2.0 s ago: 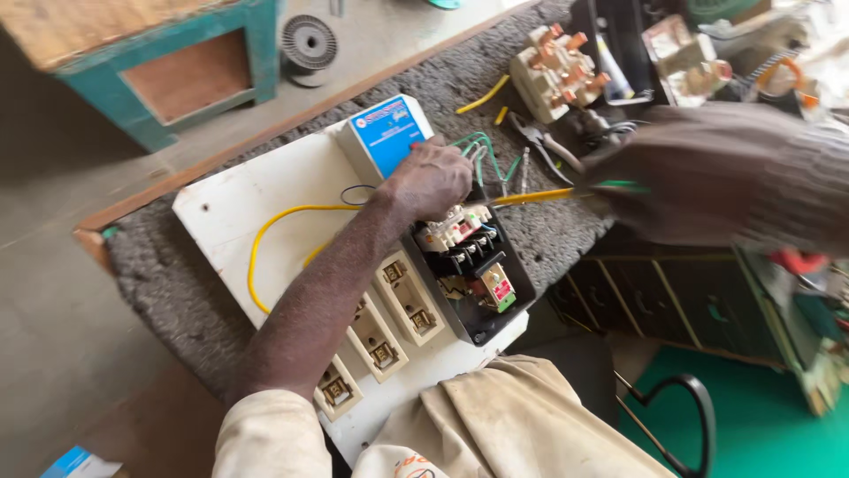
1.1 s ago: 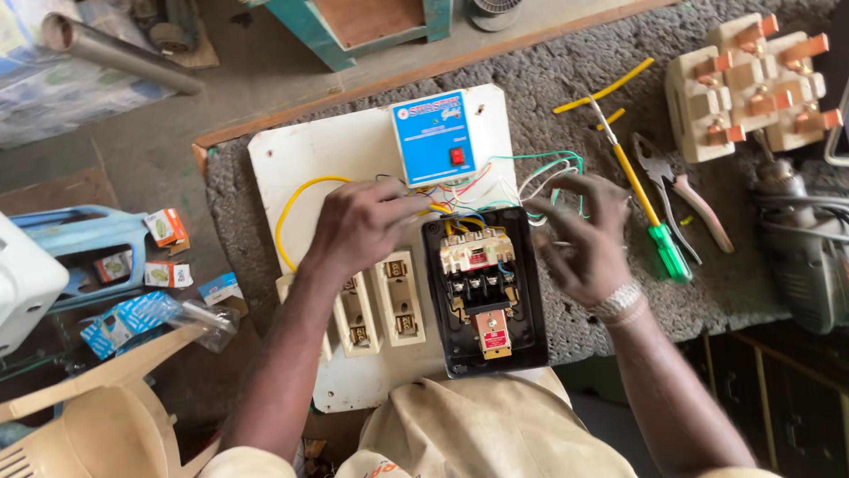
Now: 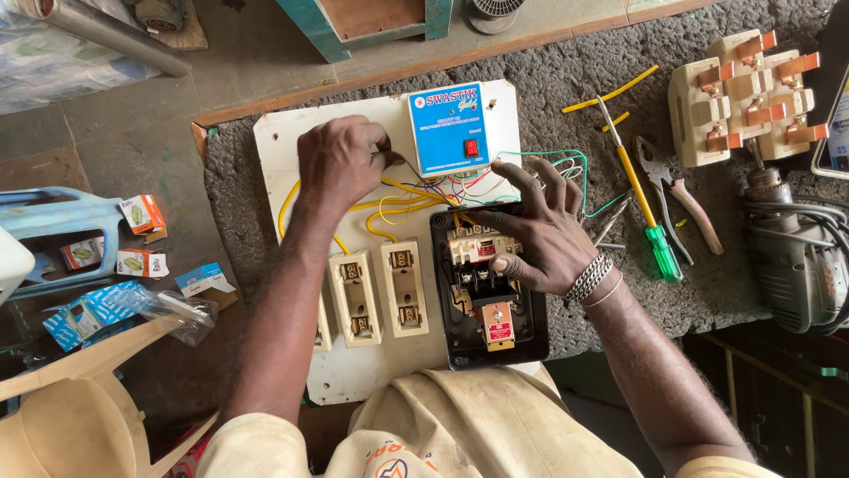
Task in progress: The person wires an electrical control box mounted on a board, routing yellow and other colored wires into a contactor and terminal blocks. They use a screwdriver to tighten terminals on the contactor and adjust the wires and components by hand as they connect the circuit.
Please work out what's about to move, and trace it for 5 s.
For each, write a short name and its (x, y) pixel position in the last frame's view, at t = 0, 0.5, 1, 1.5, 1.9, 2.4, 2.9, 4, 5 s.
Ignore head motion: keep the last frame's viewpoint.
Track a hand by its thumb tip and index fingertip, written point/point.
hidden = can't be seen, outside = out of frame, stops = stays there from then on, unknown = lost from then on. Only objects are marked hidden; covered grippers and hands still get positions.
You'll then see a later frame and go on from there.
thin green wire: (570, 162) (570, 162) (570, 162) (570, 162) (570, 162) (570, 162) (570, 162) (515, 151) (390, 167)
left hand: (402, 148)/(391, 142) (446, 200)/(404, 94) (456, 171)/(413, 76) (468, 195)/(414, 72) (458, 165)/(406, 87) (451, 168)/(405, 71) (455, 187)/(405, 73) (487, 165)/(496, 162) (450, 147)/(450, 134)
right hand: (482, 269)/(471, 210) (484, 231)/(476, 182) (491, 242)/(486, 182) (487, 255)/(480, 188) (490, 269)/(493, 197) (487, 267)/(489, 200) (509, 172)/(501, 156) (528, 190)/(512, 163) (474, 190)/(482, 164)

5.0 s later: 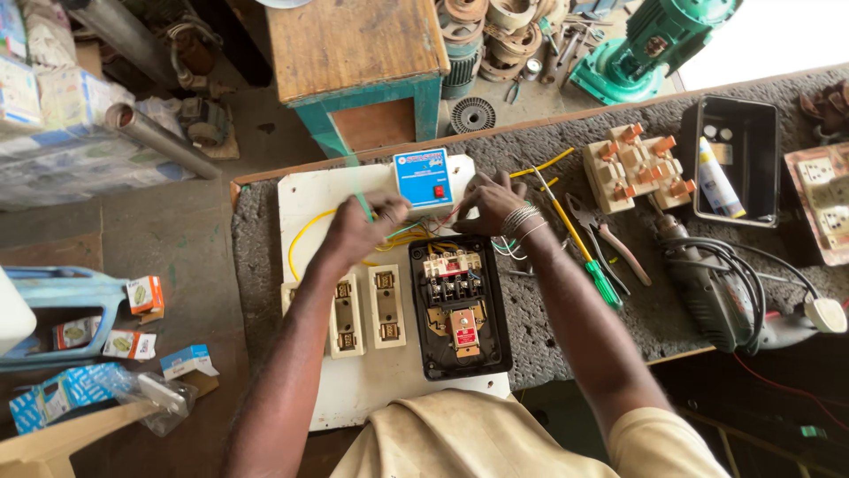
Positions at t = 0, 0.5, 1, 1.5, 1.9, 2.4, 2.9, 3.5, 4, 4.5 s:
thin green wire: (378, 223) (398, 224) (405, 225) (407, 224) (388, 221) (328, 202) (446, 186) (362, 211) (340, 231) (338, 255)
thin white wire: (504, 244) (492, 185) (517, 201) stops
left hand: (416, 197)/(417, 192) (420, 229)/(411, 222) (422, 227)/(430, 217) (422, 227)/(431, 215) (425, 213)/(419, 214) (351, 180)/(375, 182) (484, 192)/(489, 189) (247, 229)/(280, 133) (313, 285)/(319, 217) (251, 247)/(267, 235)
right hand: (437, 234)/(442, 218) (487, 162)/(483, 154) (442, 212)/(450, 203) (444, 212)/(448, 205) (430, 215)/(424, 212) (488, 192)/(490, 191) (479, 176)/(501, 177) (369, 226)/(370, 215) (349, 255)/(348, 242) (507, 240)/(511, 219)

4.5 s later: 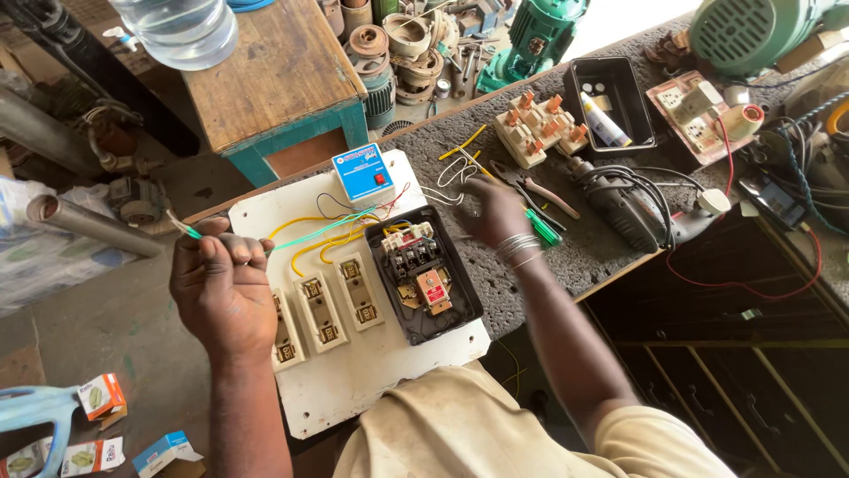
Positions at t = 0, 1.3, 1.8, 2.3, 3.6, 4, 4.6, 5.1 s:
thin green wire: (295, 242) (417, 122) (415, 175) (388, 200) (384, 200) (400, 191) (404, 195) (383, 202)
left hand: (211, 238)/(224, 229) (374, 227)/(373, 205) (374, 227)/(372, 180) (381, 211)/(358, 184) (378, 219)/(368, 204) (378, 217)/(373, 220) (386, 223)/(386, 231) (379, 221)/(378, 214)
right hand: (444, 204)/(442, 185) (460, 72)/(458, 73) (406, 210)/(402, 200) (402, 208)/(403, 211) (391, 214)/(395, 208) (392, 211)/(387, 215) (398, 218)/(390, 213) (397, 224)/(399, 224)

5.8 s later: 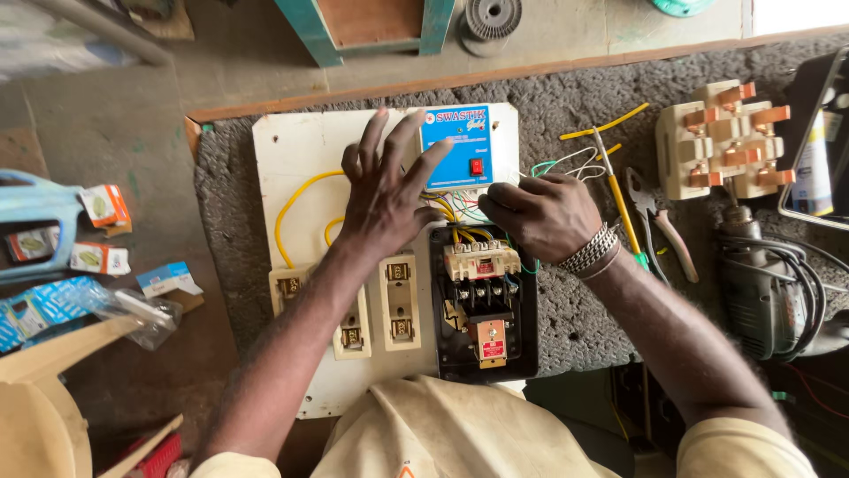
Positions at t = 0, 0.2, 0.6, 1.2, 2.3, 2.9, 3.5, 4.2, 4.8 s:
thin green wire: (535, 175) (518, 163) (576, 154) (525, 140) (499, 190) (478, 200) (470, 203) hidden hidden
left hand: (438, 217)/(446, 143) (447, 222)/(456, 136) (481, 229)/(495, 181) (481, 200)/(517, 157) (441, 210)/(465, 134) (458, 206)/(464, 220) (448, 215)/(463, 218) (452, 223)/(455, 211) (442, 205)/(433, 216)
right hand: (494, 220)/(484, 205) (498, 228)/(484, 214) (645, 152)/(653, 121) (508, 227)/(486, 215) (493, 215)/(485, 209) (495, 212)/(482, 202) (477, 217)/(462, 215) (478, 223)/(465, 219) (483, 215)/(473, 216)

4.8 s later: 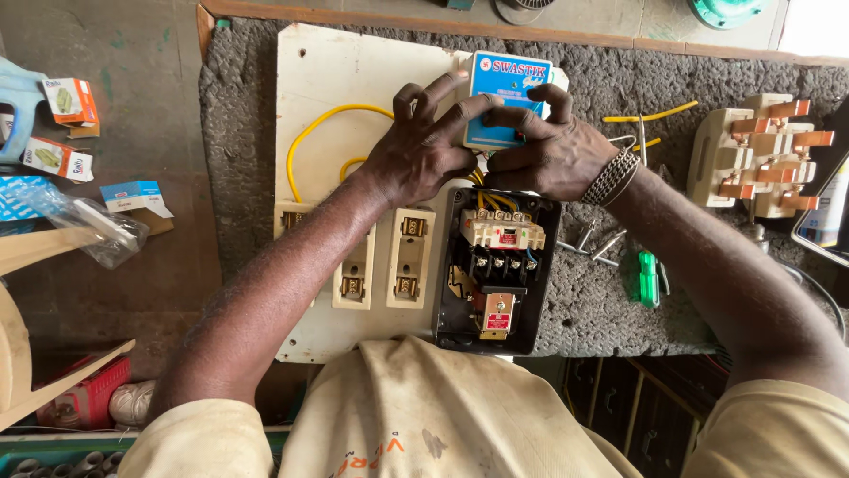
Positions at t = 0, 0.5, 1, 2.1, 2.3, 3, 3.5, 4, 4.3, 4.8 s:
thin green wire: hidden (503, 167) (516, 158) (495, 166) (495, 160) (495, 165) (504, 158) (502, 164) (529, 162) (509, 167)
left hand: (467, 165)/(457, 175) (493, 166)/(492, 161) (504, 159)/(509, 152) (481, 171)/(476, 173) (478, 179)/(476, 144) (476, 166)/(473, 165) (487, 178)/(477, 149) (491, 167)/(483, 161) (488, 167)/(497, 164) (481, 182)/(483, 180)
right hand: (506, 184)/(496, 183) (524, 190)/(515, 183) (513, 198)/(503, 189) (501, 168)/(500, 163) (506, 158)/(511, 152) (505, 179)/(511, 165) (524, 160)/(526, 156) (519, 167)/(525, 163) (550, 183)/(526, 167) (529, 176)/(520, 168)

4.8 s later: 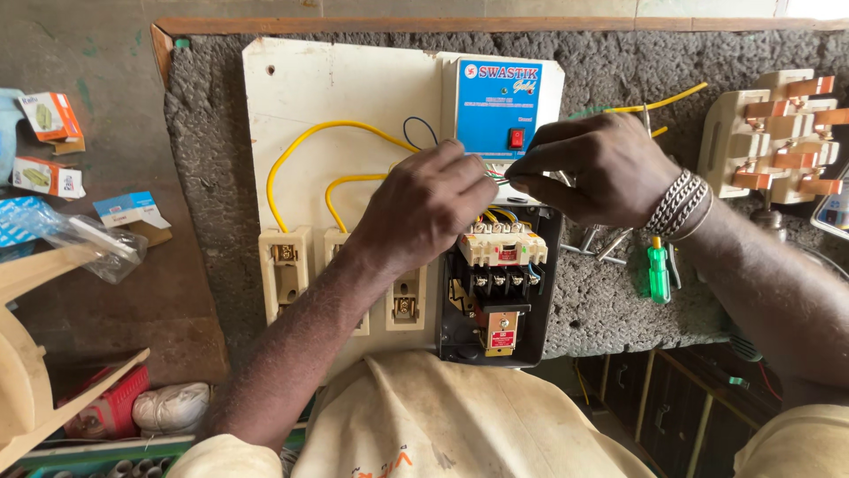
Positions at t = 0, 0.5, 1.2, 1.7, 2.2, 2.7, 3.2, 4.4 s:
thin green wire: (504, 178) (501, 175) (489, 190) hidden hidden hidden hidden (486, 207)
left hand: (476, 194)/(477, 193) (457, 157)/(511, 102) (474, 150)/(463, 71) (473, 155)/(466, 68) (472, 154)/(467, 67) (468, 149)/(465, 70) (472, 154)/(468, 61) (475, 204)/(492, 191)
right hand: (527, 186)/(517, 178) (525, 182)/(513, 169) (517, 191)/(501, 187) (513, 189)/(496, 185) (516, 191)/(491, 186) (502, 201)/(487, 188) (487, 200)/(473, 187) (471, 180)/(445, 140)

